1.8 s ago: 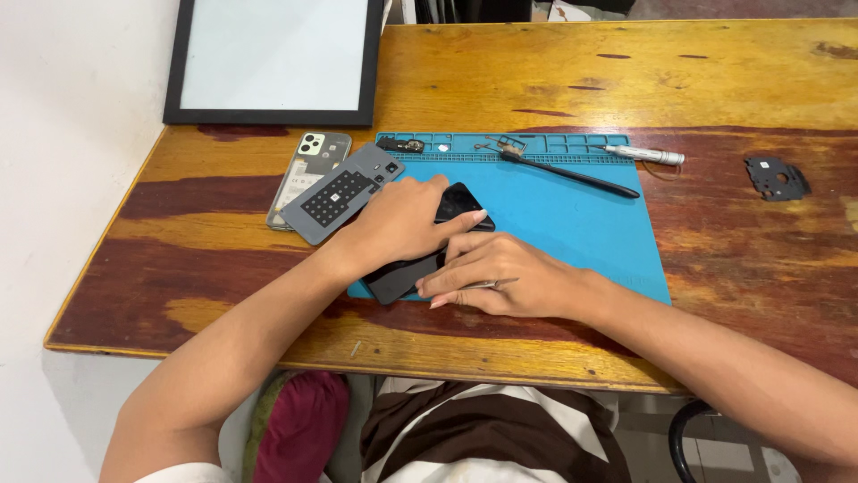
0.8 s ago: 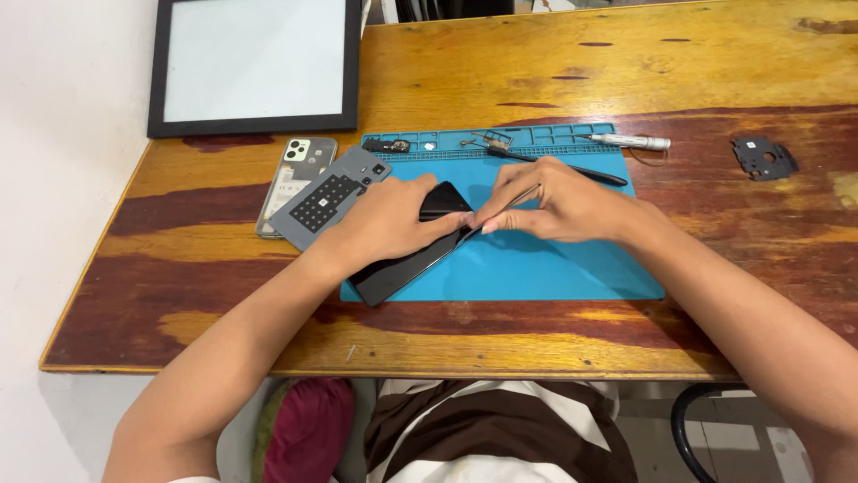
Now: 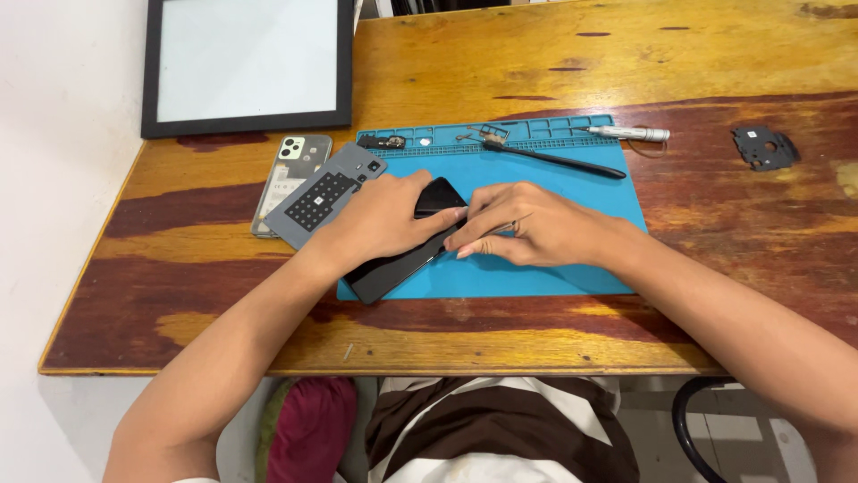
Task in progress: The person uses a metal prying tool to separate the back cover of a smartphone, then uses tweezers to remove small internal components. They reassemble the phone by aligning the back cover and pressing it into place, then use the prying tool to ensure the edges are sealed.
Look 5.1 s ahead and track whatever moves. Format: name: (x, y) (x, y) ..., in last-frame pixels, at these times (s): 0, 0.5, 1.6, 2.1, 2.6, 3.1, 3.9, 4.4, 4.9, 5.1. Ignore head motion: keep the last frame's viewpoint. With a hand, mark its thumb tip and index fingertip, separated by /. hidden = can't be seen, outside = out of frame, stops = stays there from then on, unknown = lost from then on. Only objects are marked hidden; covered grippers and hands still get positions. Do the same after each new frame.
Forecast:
black smartphone with exposed battery: (406, 244) (406, 244) (410, 244) (415, 232) (428, 216) (426, 215) (429, 218) (433, 224) (429, 230) (430, 234)
thin metal prying tool: (483, 235) (490, 217) (509, 200) (515, 157) (484, 169) (486, 172) (484, 167) (509, 136) (511, 146) (513, 150)
left hand: (459, 217)/(428, 193) (459, 215)/(428, 197) (462, 215)/(427, 200) (457, 185)/(425, 190) (445, 154)/(439, 158) (443, 153)/(437, 160) (451, 165)/(434, 164) (458, 168)/(433, 174) (465, 185)/(440, 182) (483, 229)/(449, 182)
right hand: (469, 258)/(448, 248) (472, 243)/(456, 238) (491, 227)/(476, 220) (489, 181)/(482, 181) (459, 210)/(467, 210) (467, 214)/(464, 210) (470, 201)/(475, 215) (487, 186)/(471, 180) (489, 164)/(480, 180) (488, 172)/(481, 188)

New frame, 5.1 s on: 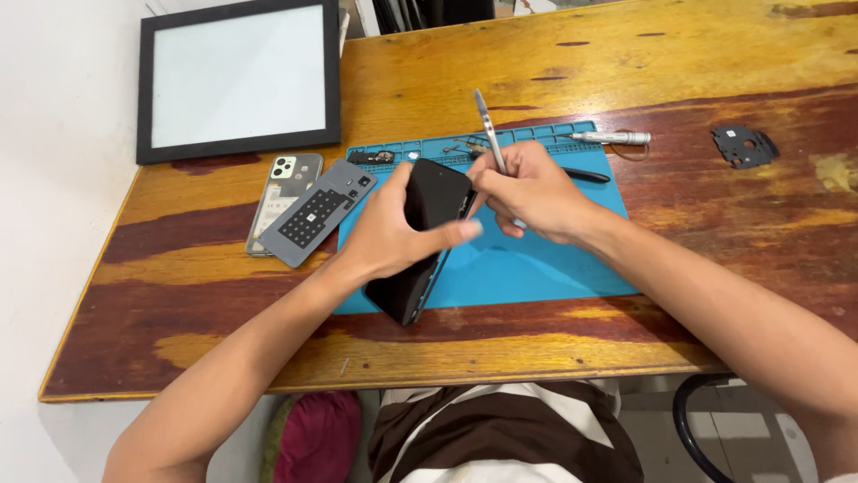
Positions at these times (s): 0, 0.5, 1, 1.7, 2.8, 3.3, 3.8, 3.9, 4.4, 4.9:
black smartphone with exposed battery: (420, 241) (419, 237) (380, 209) (390, 195) (402, 201) (412, 199) (418, 216) stops
thin metal prying tool: (497, 154) (488, 146) (463, 204) (429, 281) (462, 216) (470, 168) (476, 169) stops
left hand: (470, 234)/(436, 189) (456, 218)/(440, 187) (342, 153)/(389, 168) (395, 174)/(411, 132) (370, 140)/(431, 145) (418, 168)/(423, 167) (423, 215)/(440, 165) (420, 218)/(438, 165) (419, 217)/(441, 167) (420, 216)/(442, 175)
right hand: (474, 177)/(468, 194) (464, 169)/(458, 186) (414, 304)/(413, 226) (457, 276)/(437, 219) (450, 234)/(451, 231) (454, 198)/(445, 205) (455, 201)/(445, 200) (454, 202)/(444, 203) (457, 196)/(444, 203) (458, 196)/(445, 203)

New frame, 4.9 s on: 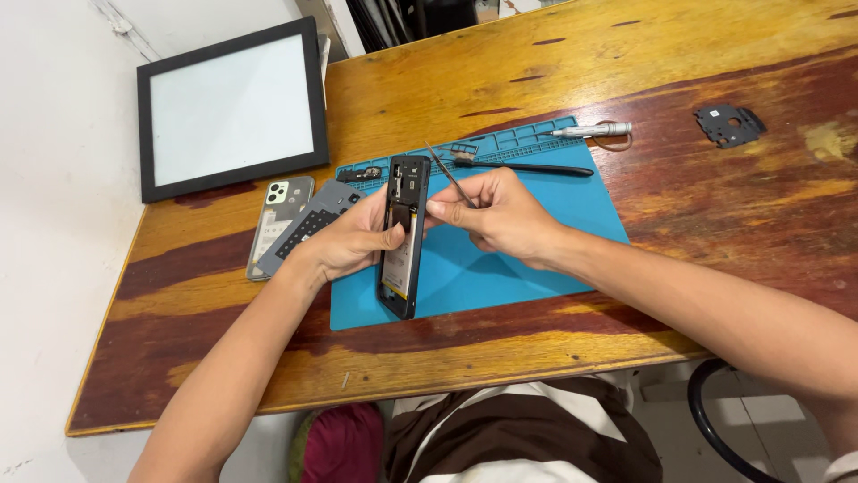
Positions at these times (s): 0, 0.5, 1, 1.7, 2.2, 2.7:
black smartphone with exposed battery: (404, 236) (404, 236) (404, 240) (393, 222) (393, 224) (385, 200)
thin metal prying tool: (453, 181) (452, 181) (453, 186) (420, 285) (418, 312) (412, 292)
left hand: (400, 231)/(425, 188) (402, 232)/(426, 189) (406, 242)/(427, 187) (410, 203)/(400, 186) (408, 207)/(396, 187) (392, 188)/(385, 165)
right hand: (436, 207)/(425, 216) (438, 210)/(427, 217) (439, 214)/(431, 223) (445, 285)/(425, 254) (443, 291)/(443, 270) (447, 256)/(424, 236)

